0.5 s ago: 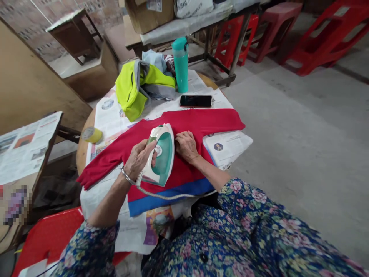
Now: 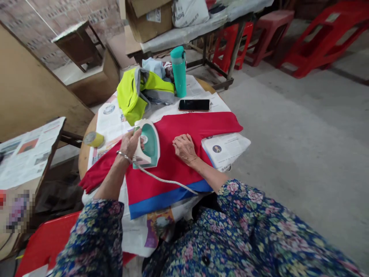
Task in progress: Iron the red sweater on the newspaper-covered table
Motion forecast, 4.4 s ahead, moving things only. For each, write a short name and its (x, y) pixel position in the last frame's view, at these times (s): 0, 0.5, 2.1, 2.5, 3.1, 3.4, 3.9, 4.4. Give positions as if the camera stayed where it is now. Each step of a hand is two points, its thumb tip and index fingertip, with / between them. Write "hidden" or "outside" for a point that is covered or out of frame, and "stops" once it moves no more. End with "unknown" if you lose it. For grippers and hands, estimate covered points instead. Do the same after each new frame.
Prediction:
teal and white clothes iron: (145, 145) (144, 166) hidden hidden (158, 165) (136, 191) (138, 178) (117, 155)
left hand: (142, 130)/(140, 135) (143, 151)/(137, 160) unknown

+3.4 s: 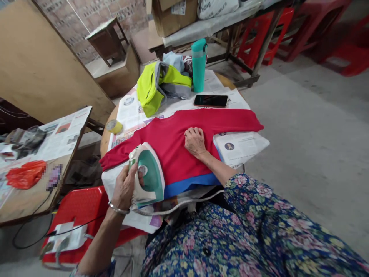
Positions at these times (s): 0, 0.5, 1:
teal and white clothes iron: (146, 175) (148, 163) (133, 142)
left hand: (143, 160)/(138, 169) (145, 149)/(139, 159) (129, 121)/(124, 130)

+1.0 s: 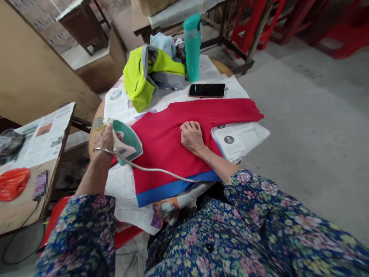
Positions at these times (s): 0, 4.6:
teal and white clothes iron: (123, 142) (191, 207)
left hand: (116, 119)/(111, 129) (204, 210)/(188, 212)

